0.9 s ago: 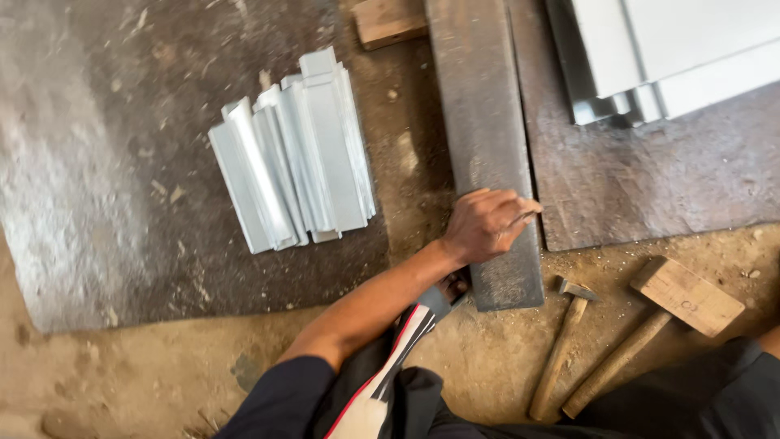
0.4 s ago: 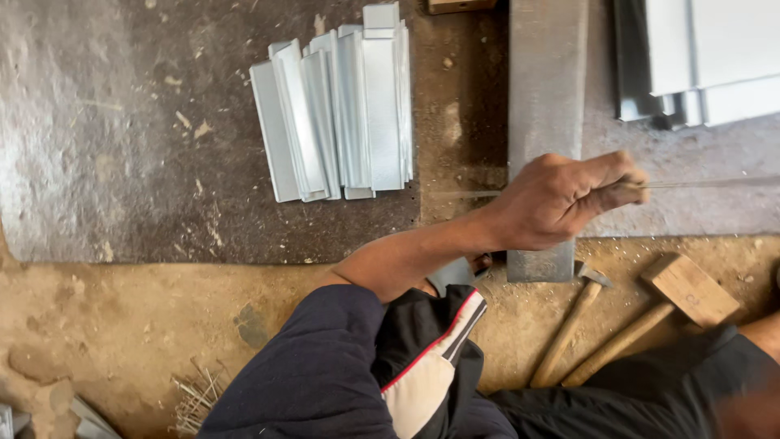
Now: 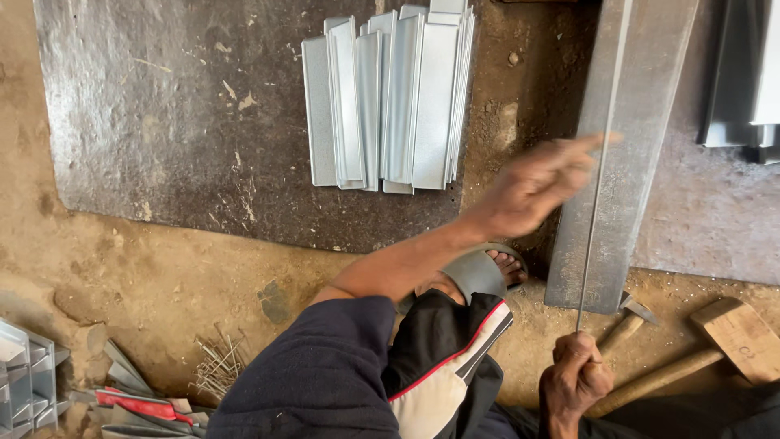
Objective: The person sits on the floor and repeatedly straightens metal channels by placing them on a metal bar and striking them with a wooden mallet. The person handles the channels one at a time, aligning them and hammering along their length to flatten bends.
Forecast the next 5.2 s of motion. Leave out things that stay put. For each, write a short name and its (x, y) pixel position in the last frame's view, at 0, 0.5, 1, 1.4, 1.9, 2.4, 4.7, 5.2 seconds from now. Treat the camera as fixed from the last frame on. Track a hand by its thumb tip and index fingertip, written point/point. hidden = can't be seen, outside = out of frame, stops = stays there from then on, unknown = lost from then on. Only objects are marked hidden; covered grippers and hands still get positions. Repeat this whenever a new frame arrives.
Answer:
thin metal rod: (602, 165) (514, 159) (604, 209) (587, 195) (581, 219) (585, 207) (605, 193) (606, 194)
galvanized metal channel: (345, 101) (340, 78) (594, 148) (585, 160) (589, 190) (576, 184) (591, 173) (592, 177)
wooden mallet: (707, 357) (707, 357) (707, 357) (707, 357) (707, 357) (709, 367) (653, 254) (627, 314)
left hand: (565, 168)/(592, 138) (354, 128)/(341, 131) (574, 166)/(561, 145) (579, 179)/(564, 136) (619, 168)/(606, 132) (607, 167)/(597, 121) (624, 145)/(613, 107) unknown
right hand: (581, 338)/(557, 354) (517, 322)/(509, 329) (563, 356)/(546, 376) (554, 342)/(539, 362) (562, 348)/(546, 354) (644, 375)/(662, 391) (619, 325)/(596, 349) (599, 368)/(578, 384)

